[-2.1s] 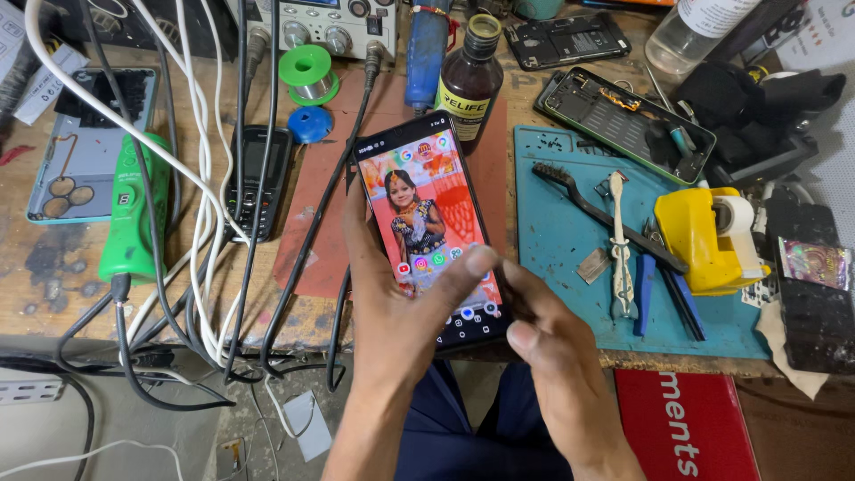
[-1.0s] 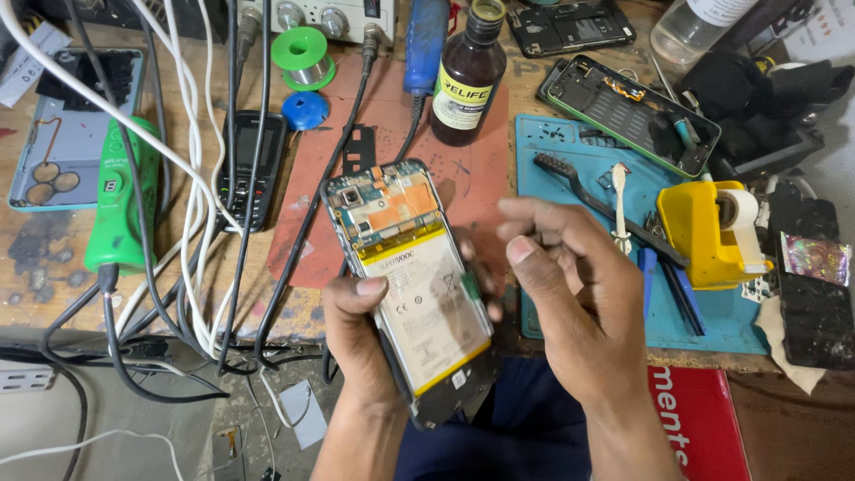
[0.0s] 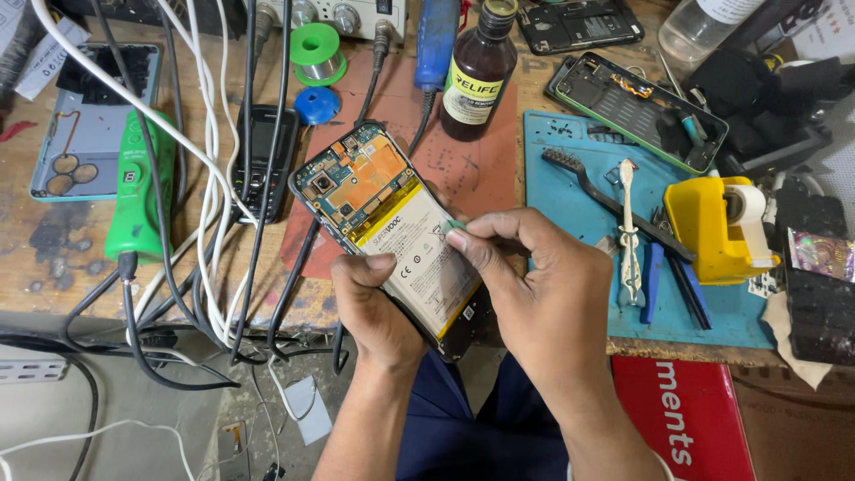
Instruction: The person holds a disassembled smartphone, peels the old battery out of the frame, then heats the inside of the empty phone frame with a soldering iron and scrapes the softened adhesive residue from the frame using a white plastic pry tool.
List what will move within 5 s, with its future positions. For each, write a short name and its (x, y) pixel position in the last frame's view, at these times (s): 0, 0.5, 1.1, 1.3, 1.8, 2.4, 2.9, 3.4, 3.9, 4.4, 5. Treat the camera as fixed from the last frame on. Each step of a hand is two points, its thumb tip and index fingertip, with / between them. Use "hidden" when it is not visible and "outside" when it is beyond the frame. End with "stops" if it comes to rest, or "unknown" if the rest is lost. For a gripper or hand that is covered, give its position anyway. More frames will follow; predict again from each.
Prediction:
smartphone frame with circuit board: (391, 240) (394, 240) (399, 238) (399, 239) (405, 242) (399, 240) (401, 238) (400, 234) (378, 210) (364, 231) (414, 243)
white battery with yellow edges: (417, 261) (422, 261) (425, 261) (424, 262) (429, 262) (422, 261) (426, 261) (430, 260) (434, 256) (512, 252) (533, 229)
left hand: (375, 260)/(420, 200) (377, 263)/(414, 211) (390, 269)/(417, 212) (395, 275)/(423, 215) (376, 262)/(440, 175) (366, 256)/(433, 165) (374, 265)/(442, 193) (383, 268)/(445, 194) (373, 256)/(414, 200) (371, 265)/(397, 184) (376, 248)/(455, 200)
right hand: (461, 241)/(473, 231) (464, 239)/(480, 234) (454, 222)/(460, 190) (450, 225)/(460, 210) (471, 205)/(467, 208) (486, 250)/(473, 230) (493, 235)/(470, 236) (469, 244)/(483, 230) (471, 277)/(520, 215) (528, 291)/(598, 251) (568, 202)/(602, 141)

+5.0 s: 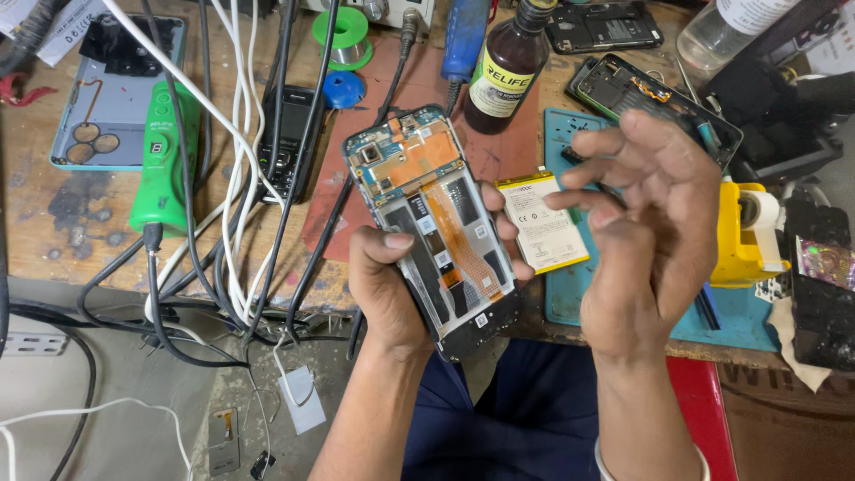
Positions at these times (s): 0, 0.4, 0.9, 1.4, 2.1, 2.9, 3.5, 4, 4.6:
smartphone frame with circuit board: (433, 231) (456, 235) (458, 236) (467, 238) (465, 238) (466, 238) (421, 237) (371, 289) (400, 212)
left hand: (396, 234)/(475, 191) (429, 231)/(504, 195) (436, 231)/(481, 208) (445, 226)/(492, 213) (453, 230)/(526, 210) (452, 232)/(516, 210) (388, 245)/(428, 216) (327, 235)/(355, 205) (255, 219)/(341, 160)
right hand: (590, 197)/(626, 139) (523, 212)/(575, 68) (507, 222)/(568, 74) (516, 198)/(559, 50) (530, 206)/(581, 59) (535, 207)/(598, 50) (467, 205)/(494, 79) (437, 196)/(453, 42) (415, 305)/(502, 182)

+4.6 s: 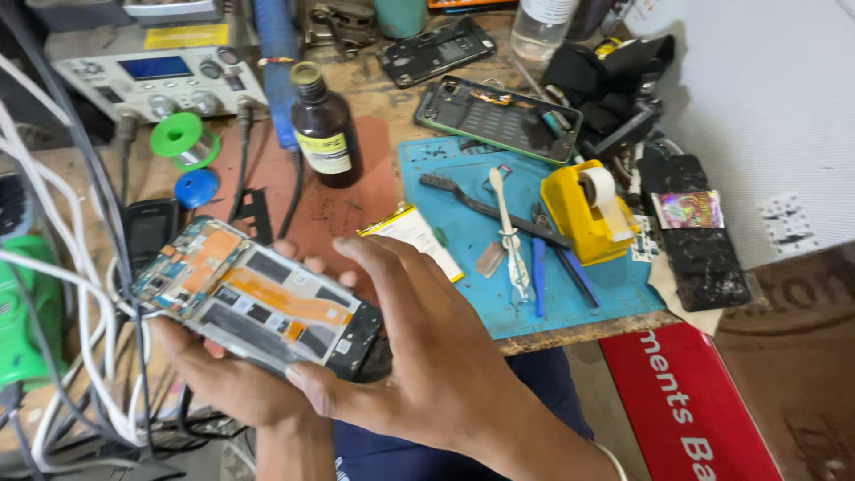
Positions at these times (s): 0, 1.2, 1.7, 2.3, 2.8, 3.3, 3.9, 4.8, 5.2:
smartphone frame with circuit board: (258, 297) (243, 298) (111, 285) (367, 242) (375, 262) stops
orange-backed display panel: hidden (238, 332) (248, 314) (282, 309) (296, 303) (286, 302) (296, 299) (301, 281) (305, 288)
small clear tape strip: hidden hidden hidden (307, 297) (330, 293) (333, 309) (340, 311) (319, 336) (354, 424)
left hand: (153, 334)/(227, 250) (195, 340)/(229, 296) (175, 333)/(213, 258) (174, 348)/(240, 242) (194, 348)/(249, 252) (205, 345)/(282, 244) (223, 352)/(271, 249) (311, 297)/(320, 262) (304, 295)/(303, 248)
right hand: (296, 380)/(344, 240) (303, 387)/(368, 244) (246, 365)/(349, 193) (442, 311)/(505, 210) (432, 304)/(453, 230) (387, 326)/(373, 251) (350, 331)/(377, 233) (341, 365)/(368, 244) (438, 382)/(554, 258)

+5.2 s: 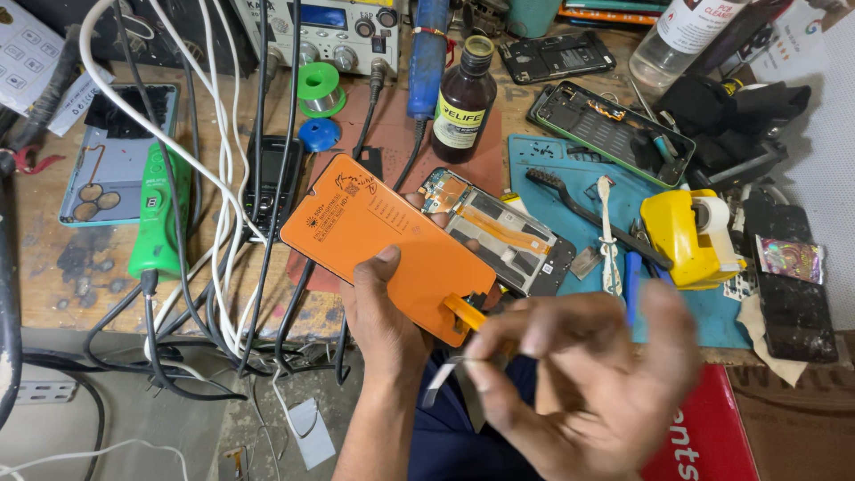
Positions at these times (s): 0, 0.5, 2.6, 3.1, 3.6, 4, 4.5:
orange-backed display panel: (389, 249) (392, 251) (386, 252) (393, 252) (467, 255) (691, 110) (586, 114)
left hand: (390, 255)/(394, 212) (360, 253)/(392, 209) (364, 251)/(381, 199) (376, 258)/(398, 211) (465, 260)/(482, 221) (376, 256)/(363, 203) (389, 263)/(393, 231)
right hand: (521, 362)/(690, 264) (791, 379)/outside unknown

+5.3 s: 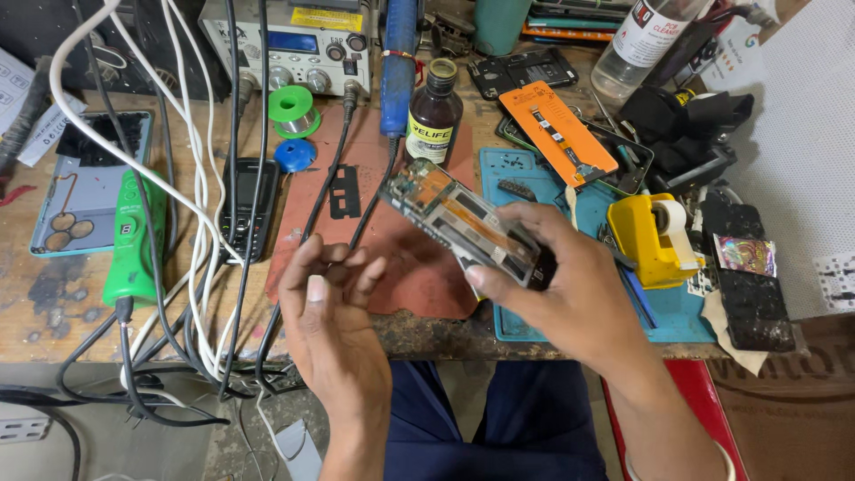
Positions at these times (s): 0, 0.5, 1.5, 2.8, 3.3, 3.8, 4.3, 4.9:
smartphone frame with circuit board: (465, 224) (442, 292) (198, 475) (296, 300) (272, 300) (267, 308) (252, 319) (246, 325)
green electric tool with metal rod: (134, 238) (134, 238) (134, 238) (550, 424) (551, 424) (540, 424) (537, 448) (550, 438)
left hand: (316, 284)/(320, 240) (325, 262)/(435, 216) outside/(181, 380) (182, 331)/(303, 232) (165, 359)/(288, 229) (162, 377)/(279, 236) (159, 404)/(262, 254) (148, 416)/(255, 257)
right hand: (488, 275)/(501, 219) (521, 280)/(434, 288) (161, 293)/(176, 275) (555, 450)/(547, 380) (556, 439)/(554, 380) (545, 440)/(541, 377) (551, 475)/(535, 405) (555, 461)/(548, 398)

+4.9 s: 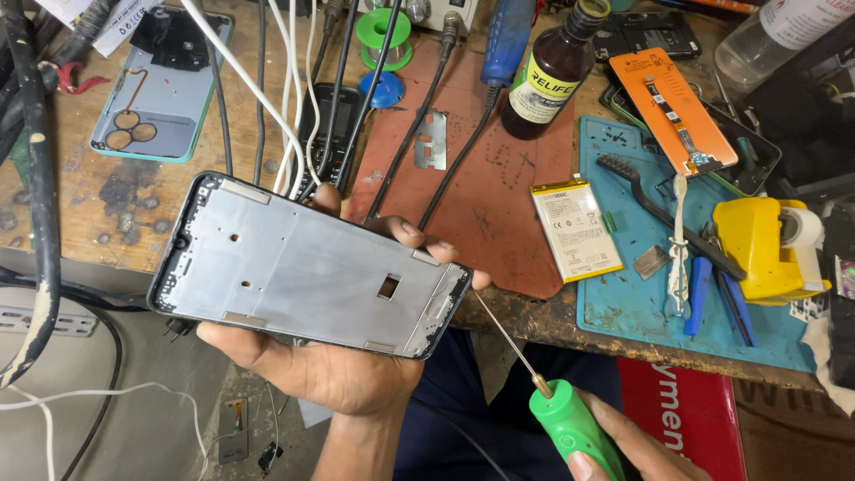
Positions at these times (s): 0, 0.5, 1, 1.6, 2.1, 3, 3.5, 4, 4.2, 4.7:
smartphone frame with circuit board: (310, 266) (309, 253) (314, 247) (318, 246) (323, 244) (346, 235) (348, 232) (351, 234) (354, 236) (357, 224)
green electric tool with metal rod: (574, 430) (571, 429) (573, 429) (578, 423) (581, 427) (590, 419) (591, 418) (589, 418) (583, 419) (592, 398)
left hand: (205, 340)/(328, 196) (198, 319)/(329, 190) (207, 315)/(336, 182) (206, 308)/(348, 185) (213, 305)/(352, 185) (235, 263)/(378, 172) (240, 256)/(368, 163) (243, 249)/(378, 171) (243, 249)/(382, 169) (249, 225)/(389, 149)
right hand: (573, 452)/(574, 390) (571, 446)/(570, 387) (575, 442)/(574, 387) (580, 437)/(580, 385) (582, 440)/(588, 386) (586, 434)/(592, 380) (585, 433)/(591, 378) (579, 433)/(584, 377) (584, 435)/(590, 380) (587, 419)/(601, 359)

